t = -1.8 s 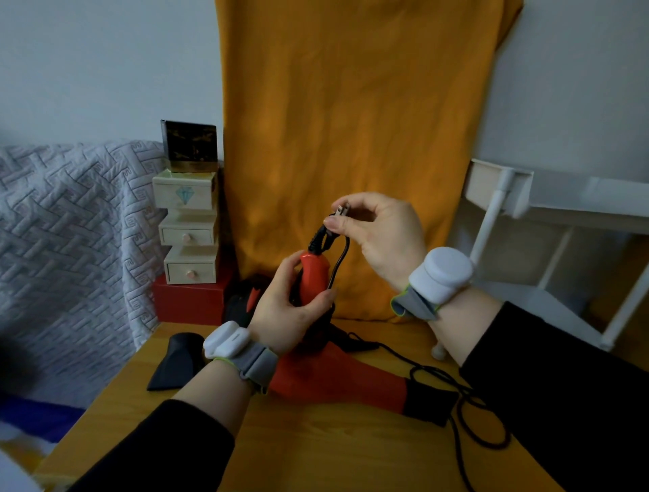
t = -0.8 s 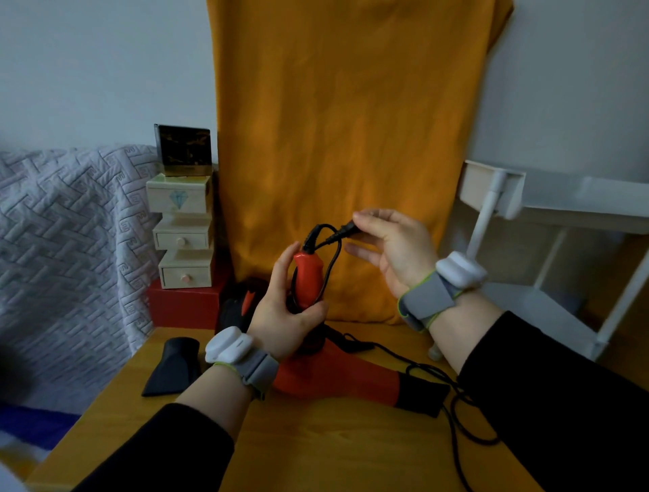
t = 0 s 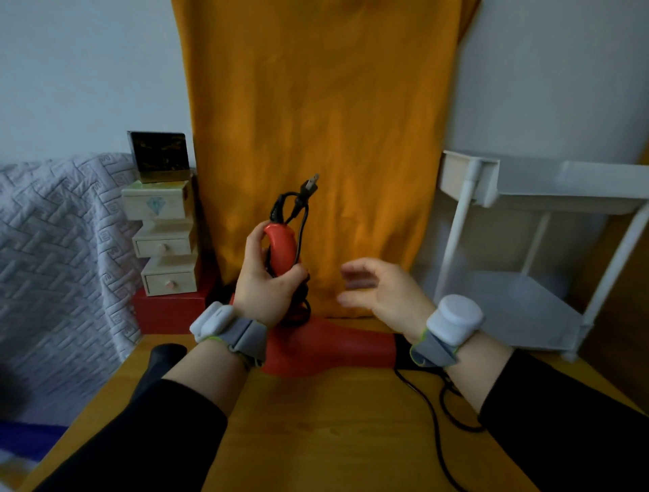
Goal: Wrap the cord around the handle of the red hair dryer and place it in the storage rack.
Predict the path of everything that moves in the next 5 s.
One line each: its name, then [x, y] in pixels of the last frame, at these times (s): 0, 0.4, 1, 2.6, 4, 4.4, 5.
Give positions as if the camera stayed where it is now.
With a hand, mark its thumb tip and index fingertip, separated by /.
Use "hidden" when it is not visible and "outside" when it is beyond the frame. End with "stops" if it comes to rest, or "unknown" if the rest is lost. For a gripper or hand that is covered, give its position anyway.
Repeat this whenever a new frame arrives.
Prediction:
red hair dryer: [306, 343] [313, 340] [338, 357] [493, 307] hidden hidden [454, 284]
left hand: [306, 263]/[273, 219] [315, 255]/[281, 212] [359, 263]/[313, 223] [479, 325]/[460, 301] [478, 347]/[464, 335] [464, 342]/[457, 333] [497, 378]/[477, 373]
right hand: [334, 298]/[337, 267] [330, 357]/[338, 294] [368, 389]/[359, 325] [509, 336]/[510, 331] unknown

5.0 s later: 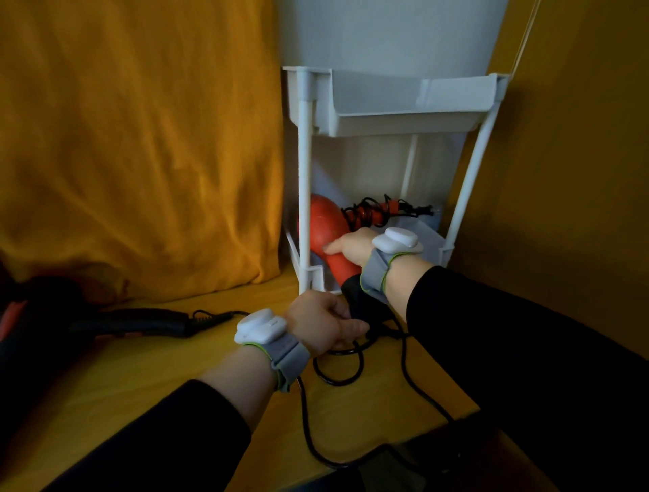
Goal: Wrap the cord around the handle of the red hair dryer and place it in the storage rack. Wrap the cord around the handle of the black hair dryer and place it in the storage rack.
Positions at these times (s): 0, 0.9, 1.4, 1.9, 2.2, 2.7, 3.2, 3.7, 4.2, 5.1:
red hair dryer: [331, 231] [324, 245] [316, 252] stops
black hair dryer: [30, 333] [30, 333] [30, 333] [37, 325] [48, 326] [67, 327] [116, 313] [135, 295] [138, 291] [111, 264]
left hand: [365, 325]/[348, 323] [335, 329]/[325, 320] [192, 344]/[185, 336] [28, 371]/[11, 334] [21, 379]/outside [38, 372]/outside outside outside outside outside
right hand: [336, 221]/[343, 207] [329, 253]/[339, 244] [207, 323]/[212, 296] [121, 338]/[125, 297] [127, 339]/[131, 307] [107, 354]/[148, 324] [129, 354]/[164, 354] [133, 330]/[170, 341] [139, 317]/[167, 339] [101, 315]/[140, 303]

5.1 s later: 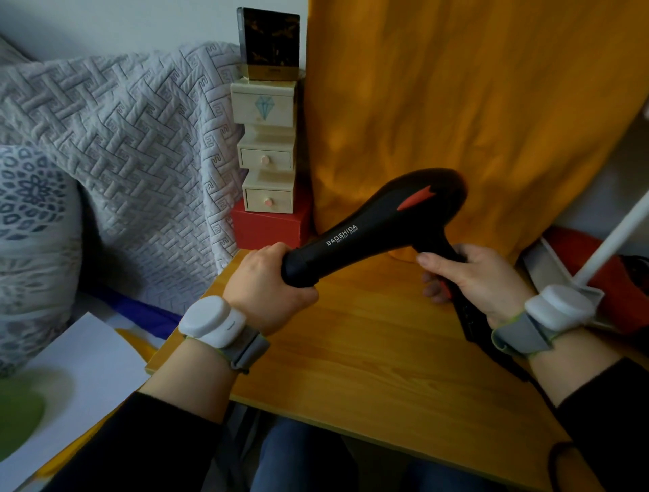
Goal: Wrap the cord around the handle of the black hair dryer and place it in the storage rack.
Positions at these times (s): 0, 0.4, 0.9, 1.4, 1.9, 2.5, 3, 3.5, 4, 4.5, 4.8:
black hair dryer: [408, 217] [409, 211] [397, 217] [392, 218] [397, 220] [397, 203] [375, 160] [307, 157] [287, 162] [282, 155] [295, 154]
black flat nozzle attachment: [290, 271] [293, 267] [293, 271] [292, 276] [285, 279] [295, 272] [289, 326] [315, 316] [341, 307] [353, 298] [374, 297]
left hand: [314, 287]/[298, 267] [313, 282]/[298, 262] [307, 291]/[292, 271] [301, 291]/[291, 274] [294, 303]/[297, 285] [329, 296]/[311, 268] [365, 239]/[340, 214] [342, 222]/[304, 205] [343, 209]/[304, 202] [341, 194]/[309, 191] [359, 189]/[326, 190]
right hand: [418, 257]/[422, 257] [414, 249]/[421, 248] [404, 256]/[412, 259] [397, 253]/[407, 264] [404, 255]/[412, 269] [407, 239]/[421, 255] [403, 195]/[413, 196] [490, 177]/[483, 170] [484, 261]/[483, 222] [497, 284]/[493, 280] [486, 306]/[476, 310]

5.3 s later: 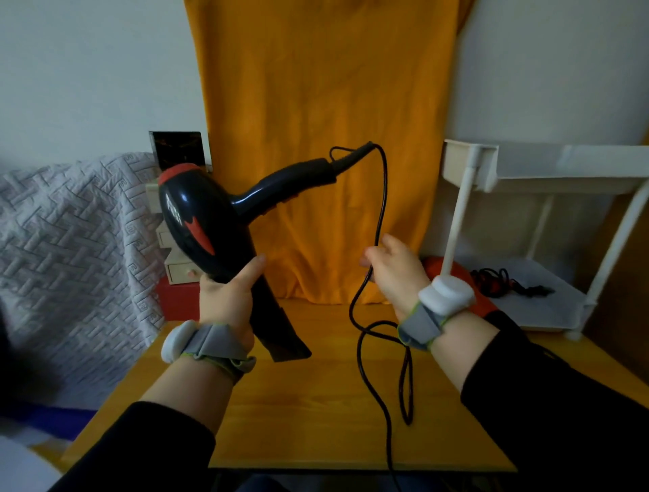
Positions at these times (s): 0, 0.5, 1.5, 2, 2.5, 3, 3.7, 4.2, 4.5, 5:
black hair dryer: [208, 226] [244, 232] [241, 242] [271, 237] [255, 225] [272, 231] [292, 233] [272, 244] [260, 242] [258, 238]
black flat nozzle attachment: [286, 341] [268, 354] [246, 351] [251, 333] [246, 342] [237, 332] [311, 348] [331, 339] [321, 320] [290, 315]
left hand: [265, 254]/[241, 252] [285, 278]/[245, 257] [276, 282]/[222, 241] [274, 248]/[270, 183] [297, 249]/[293, 246] [291, 265]/[305, 249] [320, 247]/[323, 212] [305, 241]/[299, 207] [296, 235]/[289, 215] [294, 245]/[295, 233]
right hand: [368, 250]/[371, 241] [309, 269]/[325, 290] [296, 254]/[317, 229] [299, 254]/[322, 235] [302, 255]/[324, 246] [334, 255]/[336, 257] [331, 240]/[325, 240] [314, 266]/[300, 226] [333, 287]/[310, 273] [304, 237]/[307, 252]

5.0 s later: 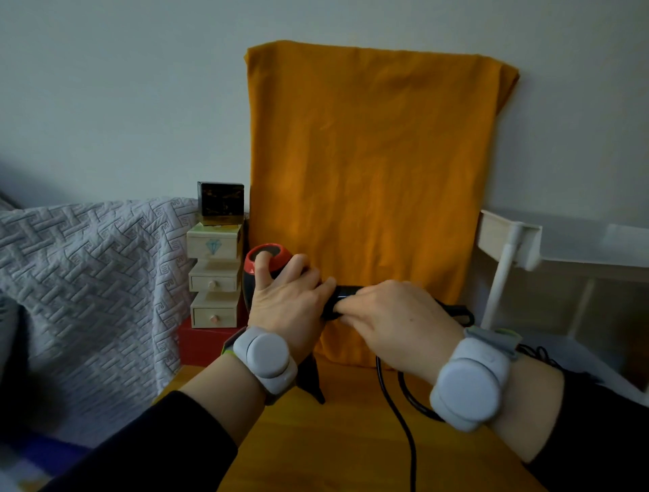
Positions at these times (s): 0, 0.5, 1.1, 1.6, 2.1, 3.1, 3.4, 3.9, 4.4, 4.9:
black hair dryer: [289, 299] [288, 303] [297, 309] [303, 369] [279, 389] [248, 401] [258, 403] [257, 397] [258, 387] [254, 388]
black flat nozzle attachment: [313, 387] [320, 380] [310, 373] [327, 376] [342, 379] [347, 387] [348, 390] [346, 401] [353, 405] [356, 414]
left hand: [323, 308]/[325, 294] [347, 312]/[328, 299] [330, 319]/[330, 308] [333, 382]/[320, 364] [306, 386]/[286, 370] [267, 360]/[243, 324] [270, 362]/[260, 323] [277, 346]/[267, 318] [239, 327]/[260, 313] [234, 330]/[228, 308]
right hand: [337, 306]/[339, 320] [345, 299]/[344, 300] [413, 340]/[410, 340] [377, 342]/[370, 341] [329, 344]/[338, 371] [281, 379]/[280, 383] [257, 321]/[252, 319] [233, 283]/[242, 285] [244, 255]/[253, 249] [233, 248]/[240, 240]

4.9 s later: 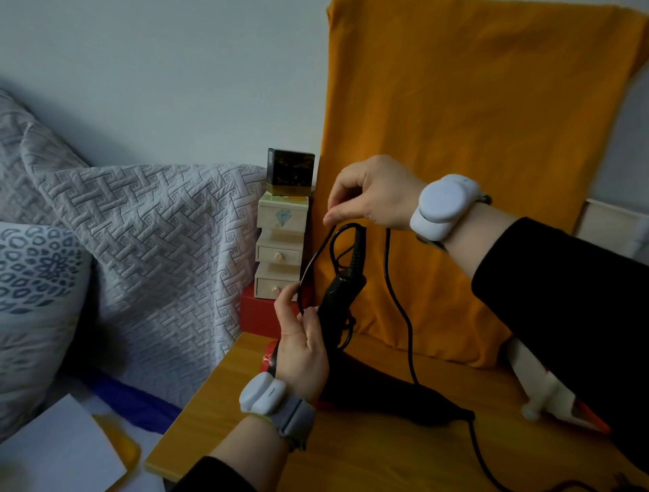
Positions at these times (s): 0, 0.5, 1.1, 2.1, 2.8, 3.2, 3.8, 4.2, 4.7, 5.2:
black hair dryer: [335, 367] [339, 375] [344, 375] [342, 371] [342, 375] [343, 372] [348, 372] stops
black flat nozzle attachment: [448, 411] [456, 430] [456, 416] [454, 415] [456, 420] [457, 417] [463, 408] [462, 406] [459, 406] [464, 420]
left hand: [309, 306]/[304, 283] [358, 341]/[333, 302] [350, 335]/[320, 299] [355, 340]/[328, 301] [358, 349]/[331, 307] [358, 345]/[328, 303] [360, 334]/[330, 311] [363, 332]/[334, 312] [360, 335]/[335, 309] [362, 339]/[342, 311]
right hand: [320, 220]/[328, 212] [360, 280]/[368, 285] [409, 357]/[382, 348] [320, 264]/[322, 247] [318, 281]/[319, 278] [356, 308]/[353, 319] [410, 364]/[392, 346] [371, 302]/[346, 303] [326, 254]/[325, 246] [324, 256]/[326, 247]

